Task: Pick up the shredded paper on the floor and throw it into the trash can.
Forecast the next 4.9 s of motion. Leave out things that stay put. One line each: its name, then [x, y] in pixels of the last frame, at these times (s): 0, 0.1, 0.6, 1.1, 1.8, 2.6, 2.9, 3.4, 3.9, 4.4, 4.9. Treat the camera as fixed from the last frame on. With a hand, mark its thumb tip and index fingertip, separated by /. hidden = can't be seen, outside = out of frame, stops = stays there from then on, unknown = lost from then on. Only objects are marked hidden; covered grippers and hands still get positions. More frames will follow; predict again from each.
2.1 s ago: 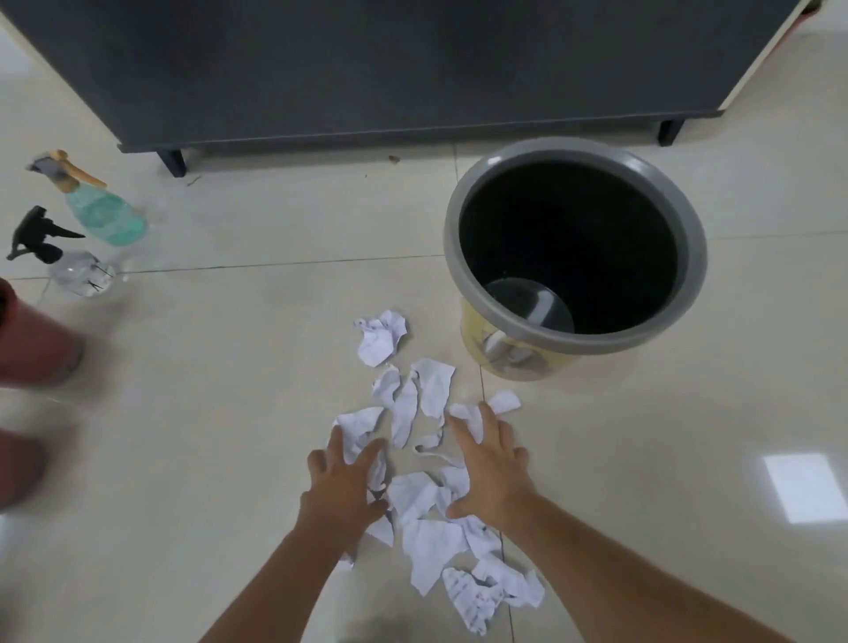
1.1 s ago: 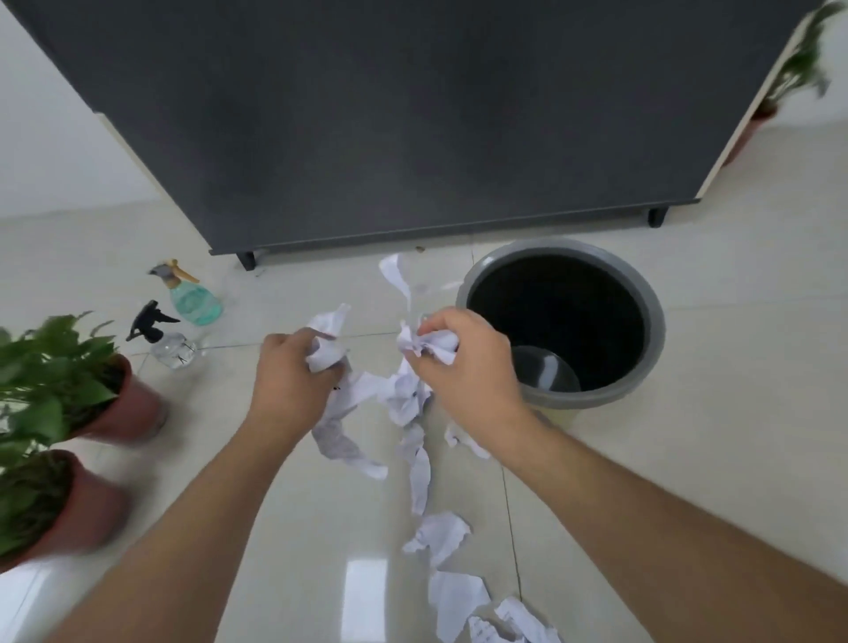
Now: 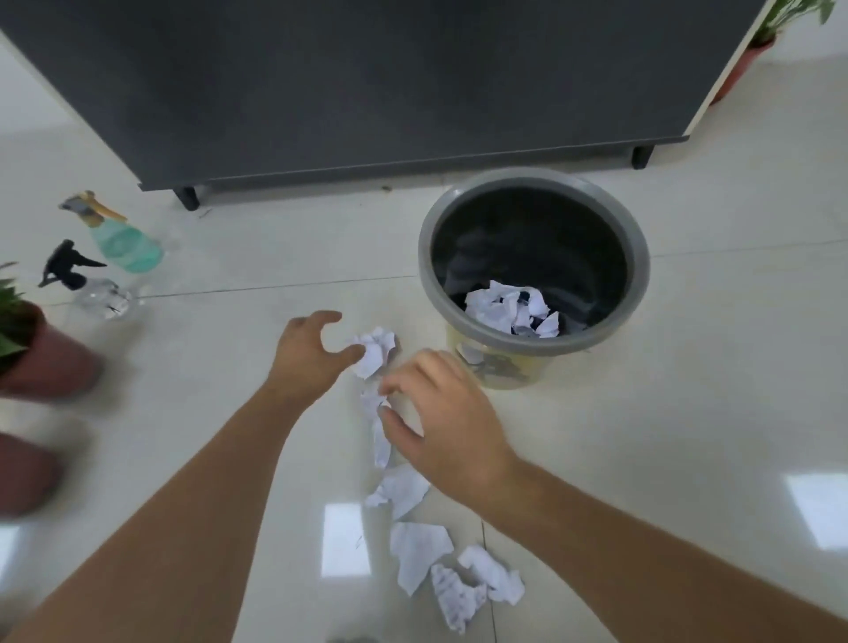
crumpled white paper and strip: [375, 355] [375, 355] [375, 355] [375, 430] [456, 185] hidden hidden hidden hidden hidden hidden
bunch of torn white paper pieces: [415, 533] [415, 533] [415, 533] [426, 464] [582, 182] hidden hidden hidden hidden hidden hidden
crumpled printed paper scrap: outside outside outside outside outside outside outside [365, 640] [372, 301] [516, 209] hidden
bunch of printed paper scraps: [474, 585] [474, 585] [474, 585] [474, 585] [474, 585] [474, 585] [474, 585] [454, 560] [436, 269] [610, 184] hidden
left hand: [360, 348]/[340, 316] [366, 391]/[343, 347] [394, 445]/[403, 365] [365, 426]/[364, 426] [474, 177]/[465, 178] [346, 477]/[332, 424] outside/[369, 595] [377, 633]/outside [392, 288]/[368, 303] [535, 202]/[508, 202] [388, 335]/[367, 317]
right hand: [387, 403]/[387, 387] [391, 462]/[393, 425] [415, 578]/[391, 496] [418, 470]/[426, 465] [577, 200]/[580, 200] [407, 442]/[417, 431] [443, 591]/[455, 523] [459, 555]/[459, 545] [419, 268]/[430, 270] [601, 182]/[606, 184] [423, 372]/[430, 380]

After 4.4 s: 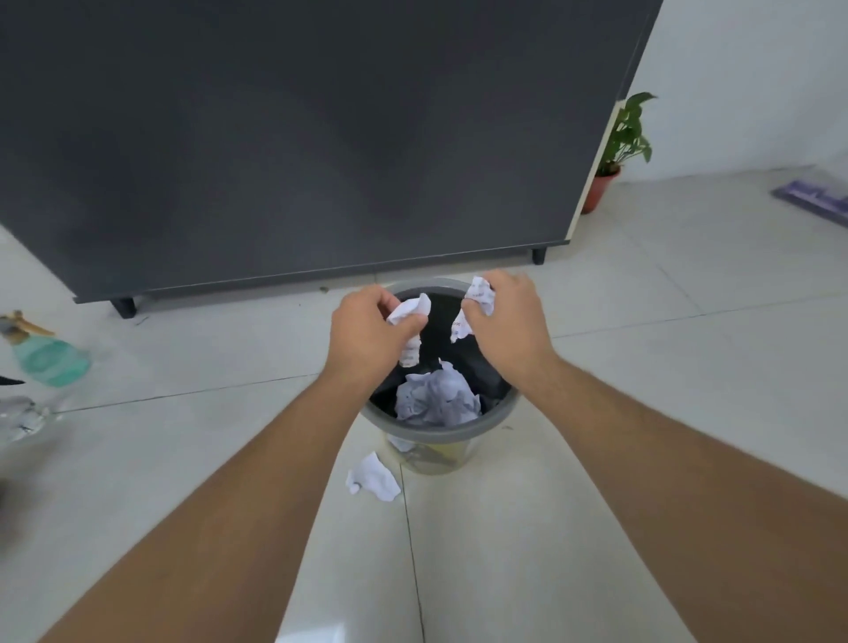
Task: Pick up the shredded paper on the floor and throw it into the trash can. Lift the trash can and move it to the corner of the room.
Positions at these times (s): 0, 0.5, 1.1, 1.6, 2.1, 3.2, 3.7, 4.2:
torn white paper scrap: [374, 477] [374, 477] [390, 489] [287, 409] [438, 308] hidden hidden hidden
left hand: [425, 315]/[404, 315] [315, 433]/[297, 416] [385, 484]/[375, 477] [282, 398]/[268, 410] [432, 290]/[420, 293] [347, 365]/[356, 386] unknown
right hand: [474, 297]/[477, 299] [336, 470]/[344, 477] [445, 601]/[448, 606] [353, 596]/[355, 599] [369, 528]/[361, 527] [517, 353]/[510, 351] unknown

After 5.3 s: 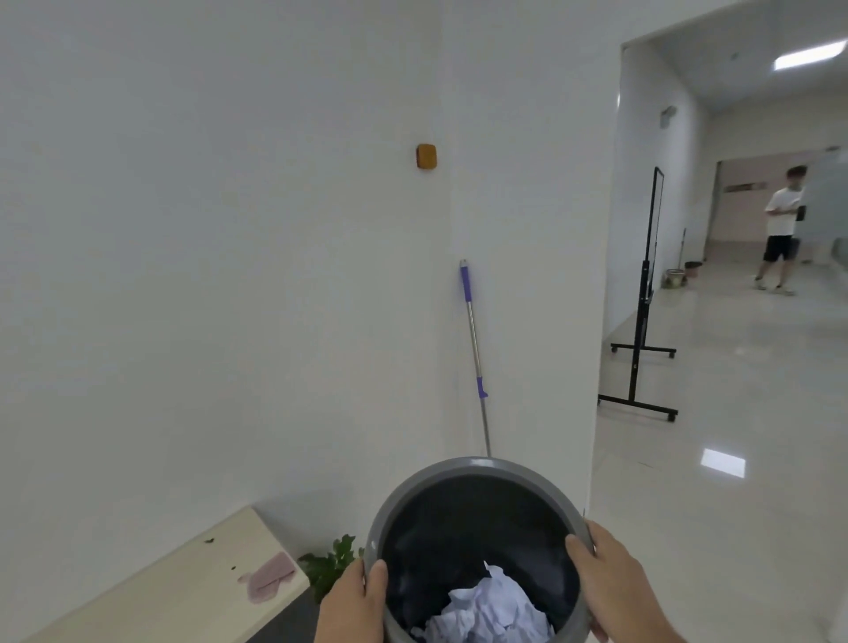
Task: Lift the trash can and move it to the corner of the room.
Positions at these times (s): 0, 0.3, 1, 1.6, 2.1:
yellow trash can with gray rim: [477, 559] [467, 502] [486, 517] outside outside
left hand: [376, 547]/[384, 560] [383, 484]/[390, 500] [421, 495]/[423, 514] outside outside
right hand: [572, 535]/[565, 527] [541, 478]/[536, 483] [542, 495]/[537, 499] outside outside

